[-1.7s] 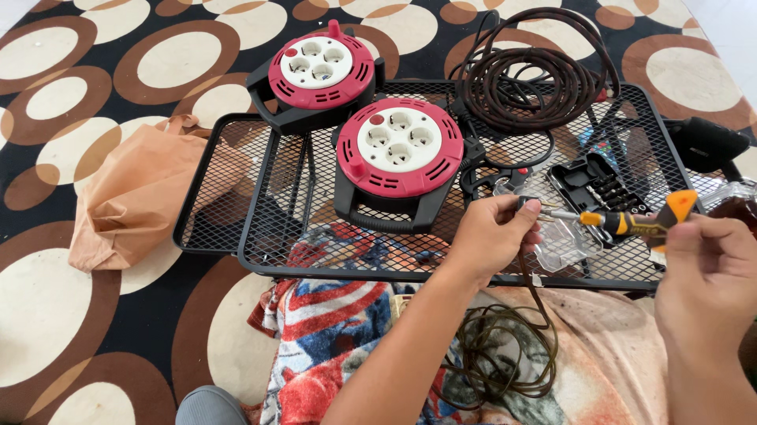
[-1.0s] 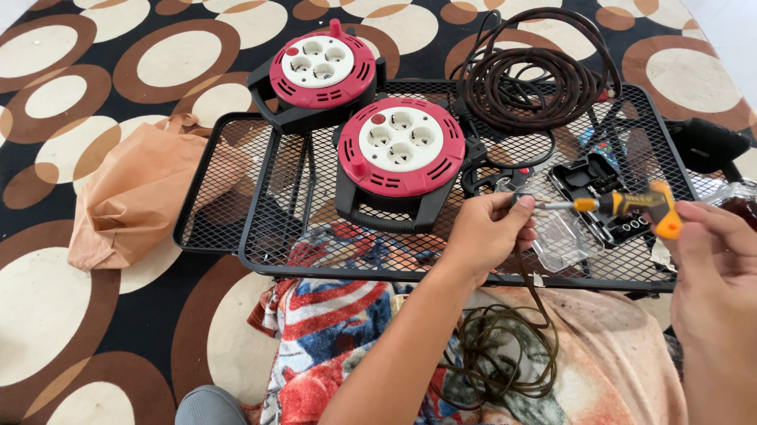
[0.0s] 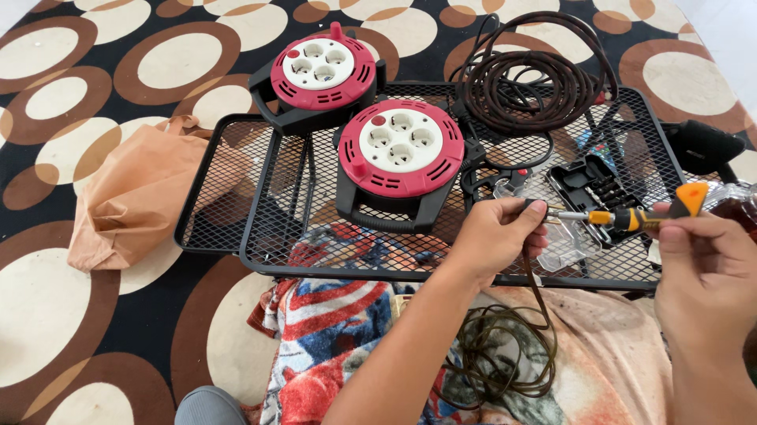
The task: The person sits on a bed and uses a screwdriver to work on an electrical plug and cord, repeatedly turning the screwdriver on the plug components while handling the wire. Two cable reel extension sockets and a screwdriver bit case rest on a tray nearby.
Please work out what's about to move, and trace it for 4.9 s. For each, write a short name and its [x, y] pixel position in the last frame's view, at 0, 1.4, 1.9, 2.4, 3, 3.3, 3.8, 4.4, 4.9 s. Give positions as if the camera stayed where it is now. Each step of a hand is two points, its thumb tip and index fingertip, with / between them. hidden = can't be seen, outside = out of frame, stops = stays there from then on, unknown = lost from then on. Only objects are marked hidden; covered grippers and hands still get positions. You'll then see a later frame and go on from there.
orange and black T-handle screwdriver: [629, 218] [626, 218] [618, 210] [617, 215] [621, 219] [619, 216] [614, 216] [642, 228] [627, 230]
black plug with brown cord: [533, 210] [531, 209] [523, 207] [524, 207] [526, 207] [523, 206] [520, 203] [532, 196] [536, 200]
left hand: [541, 204]/[546, 219] [537, 202]/[543, 219] [532, 202]/[537, 218] [534, 200]/[539, 217] [534, 201]/[538, 217] [533, 202]/[536, 219] [528, 196]/[532, 215] [539, 191]/[545, 208] [540, 199]/[549, 197]
right hand: [666, 220]/[668, 223] [672, 229]/[687, 220] [694, 231]/[681, 212] [676, 223]/[678, 204] [668, 231]/[676, 212] [667, 233]/[682, 212] [665, 235]/[684, 215] [662, 238]/[670, 239] [643, 239]/[653, 237]

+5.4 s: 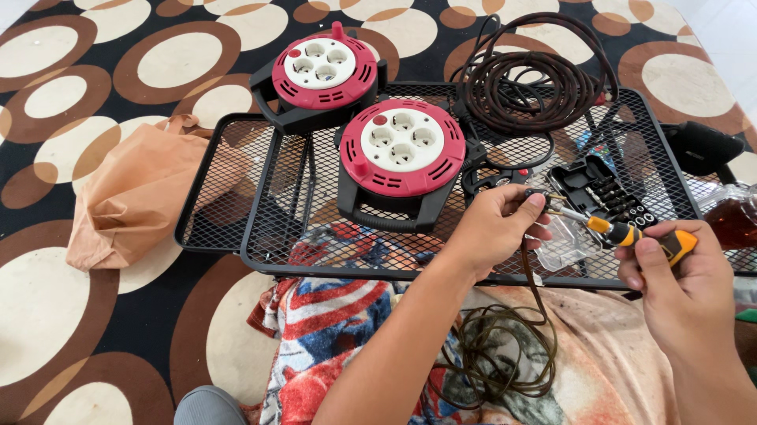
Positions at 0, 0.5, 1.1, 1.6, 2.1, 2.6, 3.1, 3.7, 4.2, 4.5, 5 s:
orange and black T-handle screwdriver: [625, 234] [624, 234] [620, 241] [626, 240] [639, 249] [619, 247] [620, 249] [619, 248] [612, 247] [607, 235] [608, 230]
black plug with brown cord: [535, 199] [534, 202] [530, 207] [533, 201] [528, 200] [528, 207] [528, 209] [530, 210] [528, 213] [528, 200] [528, 191]
left hand: [540, 197]/[548, 205] [539, 201]/[547, 206] [546, 196]/[534, 230] [546, 208]/[550, 198] [527, 209]/[542, 190] [530, 212]/[542, 198] [531, 213]/[541, 203] [533, 213]/[540, 207] [535, 208]/[536, 229] [538, 187]/[531, 219] [540, 176]/[530, 211]
right hand: [645, 242]/[654, 236] [644, 242]/[650, 241] [627, 257]/[636, 249] [638, 256]/[650, 246] [668, 255]/[676, 254] [645, 249]/[650, 249] [645, 250]/[649, 250] [645, 249]/[651, 251] [635, 251]/[644, 250] [687, 234]/[619, 232] [619, 252]/[639, 197]

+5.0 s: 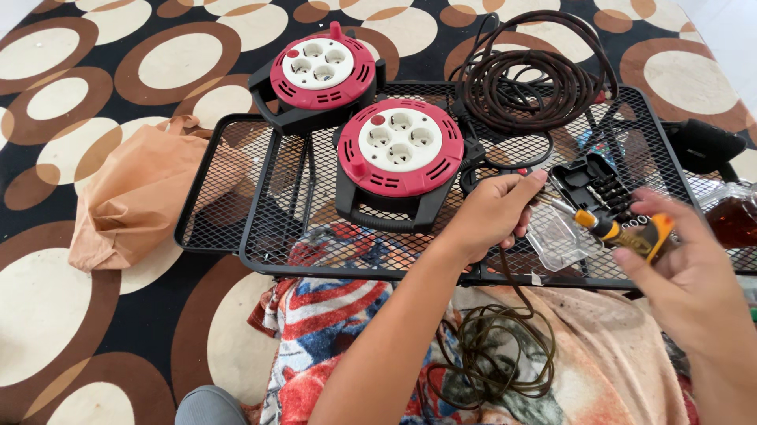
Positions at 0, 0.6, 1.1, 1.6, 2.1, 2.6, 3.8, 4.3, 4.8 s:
orange and black T-handle screwdriver: [609, 229] [618, 206] [604, 215] [607, 209] [601, 204] [598, 209] [599, 206] [599, 205] [607, 201]
left hand: [540, 175]/[530, 210] [535, 173]/[530, 201] [529, 175]/[526, 202] [529, 178]/[526, 205] [522, 183]/[524, 207] stops
right hand: [620, 251]/[639, 196] [651, 236]/[670, 198] [658, 235]/[655, 215] [653, 226]/[678, 196] [658, 236]/[657, 210] [657, 223]/[660, 198] [649, 224]/[681, 202] [656, 208]/[656, 199] [670, 220]/[666, 197]

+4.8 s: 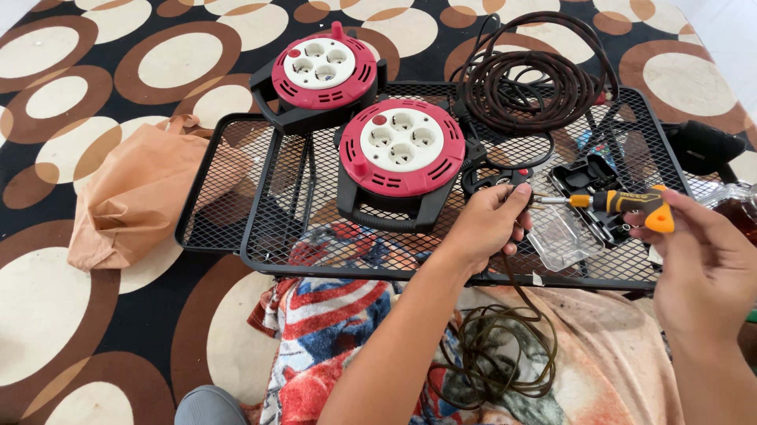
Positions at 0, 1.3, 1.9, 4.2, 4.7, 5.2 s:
orange and black T-handle screwdriver: [607, 202] [604, 205] [598, 213] hidden hidden [706, 262]
black plug with brown cord: [522, 198] [520, 199] [516, 195] [525, 220] [520, 218] [540, 209]
left hand: [527, 187]/[530, 212] [524, 189]/[528, 213] [520, 185]/[524, 211] [523, 207]/[529, 231] [520, 212]/[529, 221] [537, 210]/[552, 201]
right hand: [670, 221]/[666, 198] [652, 214]/[662, 197] [657, 217]/[656, 208] unknown

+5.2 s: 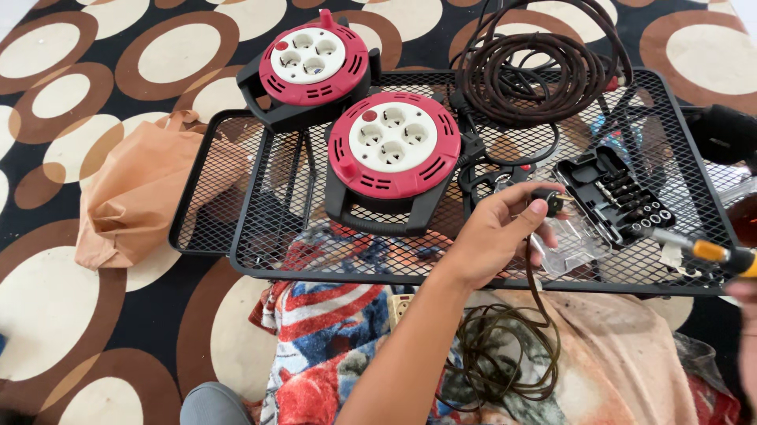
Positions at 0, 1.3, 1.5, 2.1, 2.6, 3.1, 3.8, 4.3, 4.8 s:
orange and black T-handle screwdriver: [727, 256] [639, 239] [638, 237] [630, 232] [620, 221] [620, 210] [619, 191] [622, 196] [626, 201]
black plug with brown cord: [545, 202] [542, 209] [542, 209] [537, 206] [529, 200] stops
left hand: [542, 204]/[559, 193] [543, 208]/[558, 199] [543, 209]/[557, 200] [541, 209]/[552, 198] [529, 198]/[542, 196] stops
right hand: outside/[745, 269] [691, 244]/[693, 233] [692, 243]/[694, 231] [674, 241]/[686, 222] [658, 237]/[664, 197] [683, 213]/[699, 193] [703, 214]/[695, 202] [699, 207]/[697, 189] [694, 199]/[706, 175]

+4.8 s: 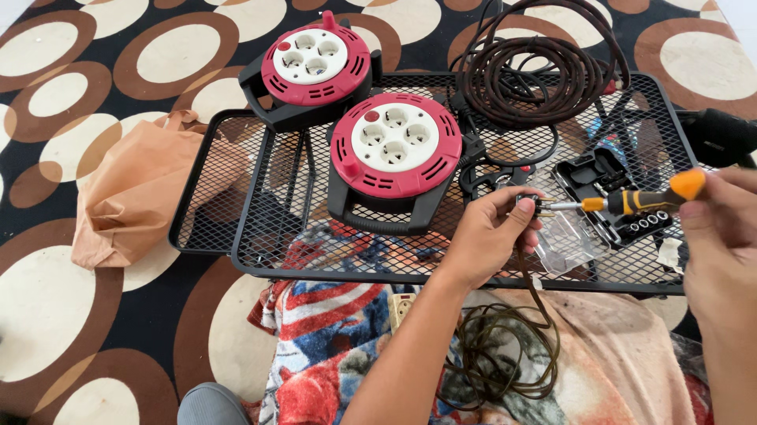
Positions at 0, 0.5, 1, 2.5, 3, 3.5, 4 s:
right hand: [689, 201]/[701, 178] [701, 206]/[702, 187] [686, 212]/[688, 198] [690, 200]/[698, 177] [703, 194]/[692, 190] [704, 197]/[682, 191] [691, 200]/[696, 188]

